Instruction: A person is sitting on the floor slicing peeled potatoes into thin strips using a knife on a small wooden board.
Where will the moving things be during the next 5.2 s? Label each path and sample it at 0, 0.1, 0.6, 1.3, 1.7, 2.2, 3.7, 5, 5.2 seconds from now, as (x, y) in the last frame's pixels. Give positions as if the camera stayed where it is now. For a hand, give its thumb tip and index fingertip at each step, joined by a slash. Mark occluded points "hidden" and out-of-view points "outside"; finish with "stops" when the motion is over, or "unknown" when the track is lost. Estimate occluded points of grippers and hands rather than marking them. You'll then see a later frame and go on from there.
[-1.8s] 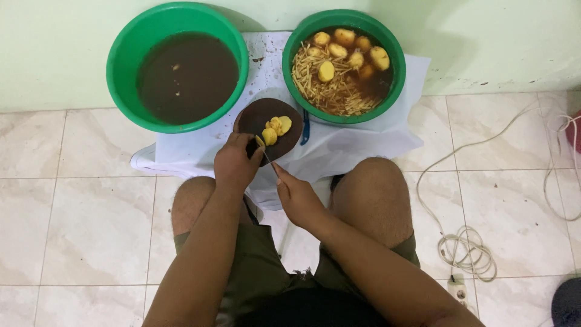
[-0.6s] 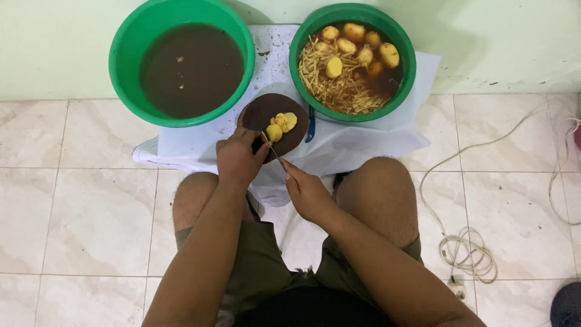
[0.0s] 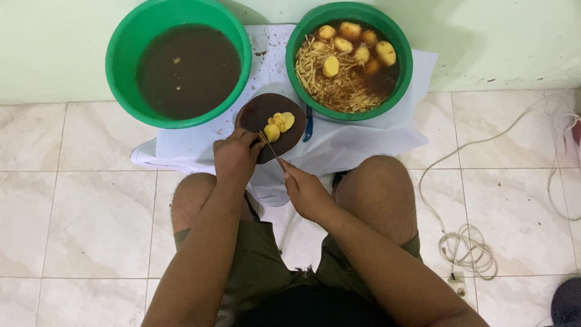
kitchen knife: (275, 153) (274, 153) (274, 155) (271, 152) (276, 155) (275, 154) (268, 153) stops
left hand: (262, 145)/(255, 137) (262, 144)/(257, 137) (263, 142)/(258, 139) (258, 141)/(257, 140) (261, 141)/(258, 136) (253, 142)/(245, 144) (252, 145)/(250, 145) stops
right hand: (288, 174)/(280, 160) (288, 174)/(280, 159) (287, 175)/(280, 159) (280, 167)/(274, 152) (291, 177)/(282, 166) (290, 172)/(277, 162) (284, 182)/(274, 158) (278, 174)/(269, 151) (279, 178)/(268, 155)

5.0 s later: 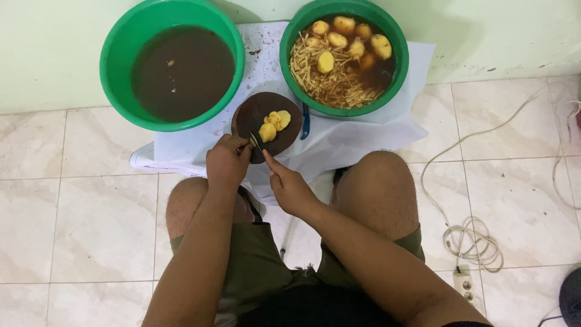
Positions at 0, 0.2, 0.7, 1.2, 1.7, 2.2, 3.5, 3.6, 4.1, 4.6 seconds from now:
right hand: (276, 175)/(265, 152) (276, 179)/(265, 156) (274, 174)/(263, 150) (271, 174)/(261, 152) (272, 176)/(261, 153) (270, 172)/(259, 149) (266, 168)/(256, 146) (267, 170)/(256, 147) (265, 170)/(254, 148) (270, 168)/(256, 147)

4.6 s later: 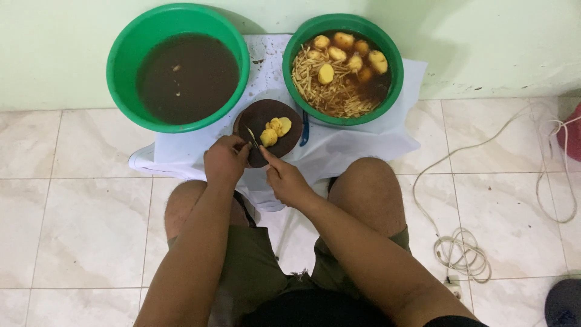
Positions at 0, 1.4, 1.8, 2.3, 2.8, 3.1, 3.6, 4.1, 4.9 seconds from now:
kitchen knife: (258, 144) (270, 164) (267, 164) (269, 165) (269, 165) (259, 155) (270, 145) (267, 149) (268, 153)
potato slice: (269, 137) (267, 134) (269, 135) (269, 135) (269, 135) (238, 132) (252, 145) (254, 147) (257, 147)
left hand: (245, 147)/(241, 146) (270, 141)/(263, 123) (270, 143)/(264, 131) (269, 146)/(265, 133) (268, 142)/(265, 138) (231, 131)/(227, 133) (245, 143)/(244, 140) (254, 154)/(248, 140) (257, 154)/(251, 147)
right hand: (273, 169)/(260, 149) (285, 182)/(276, 166) (282, 181)/(273, 166) (283, 181)/(272, 166) (281, 178)/(270, 164) (282, 175)/(270, 163) (286, 163)/(279, 153) (286, 178)/(274, 156) (285, 184)/(273, 160)

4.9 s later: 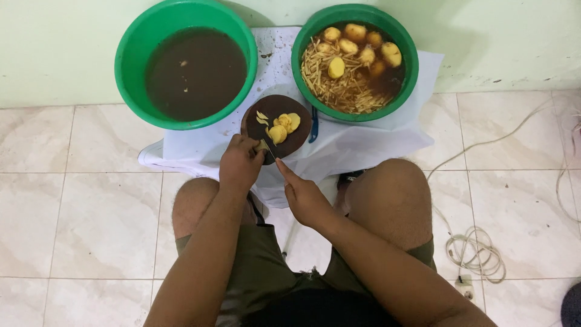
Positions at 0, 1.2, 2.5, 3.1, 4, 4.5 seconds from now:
kitchen knife: (273, 153) (266, 148) (265, 150) stops
right hand: (291, 185)/(279, 160) (283, 179)/(272, 155) (282, 179)/(270, 156) (280, 178)/(270, 155) stops

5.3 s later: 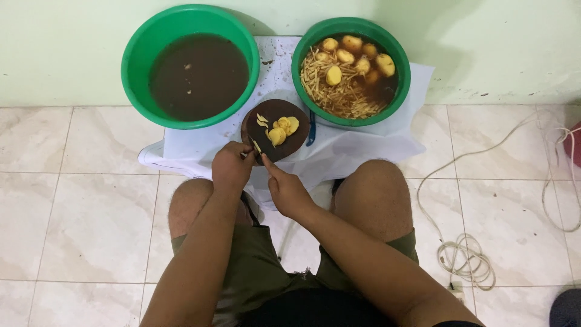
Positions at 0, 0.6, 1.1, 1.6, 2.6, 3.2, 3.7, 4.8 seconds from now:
kitchen knife: (259, 151) (263, 147) (270, 145) (273, 156) (268, 161) (279, 154) (274, 157) (273, 158)
potato slice: (255, 151) (255, 148) (265, 138) hidden hidden hidden hidden hidden
potato slice: hidden hidden (278, 135) (278, 135) (271, 118) (255, 153) (264, 152) (264, 153)
left hand: (249, 153)/(248, 151) (249, 150)/(248, 151) (265, 159)/(271, 147) (270, 140)/(268, 124) (268, 118)/(263, 116) (260, 159)/(252, 149) (266, 158)/(258, 148) (263, 160)/(257, 152)
right hand: (275, 179)/(265, 156) (278, 173)/(268, 150) (284, 167)/(278, 151) (288, 179)/(281, 161) (285, 177)/(275, 163) (294, 174)/(285, 155) (294, 184)/(280, 162) (294, 182)/(280, 163)

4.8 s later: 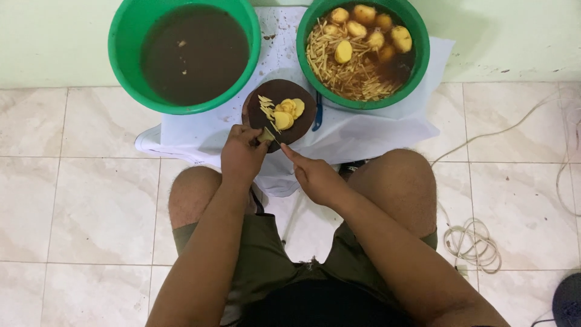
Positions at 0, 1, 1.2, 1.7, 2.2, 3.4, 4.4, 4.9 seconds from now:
kitchen knife: (277, 141) (275, 138) (272, 135) (273, 138) (272, 137) stops
right hand: (300, 168)/(284, 146) (297, 164)/(282, 143) (290, 159)/(278, 139) (295, 164)/(280, 145) (292, 161)/(279, 142) (289, 164)/(277, 146) (285, 158)/(273, 139) (287, 164)/(275, 144)

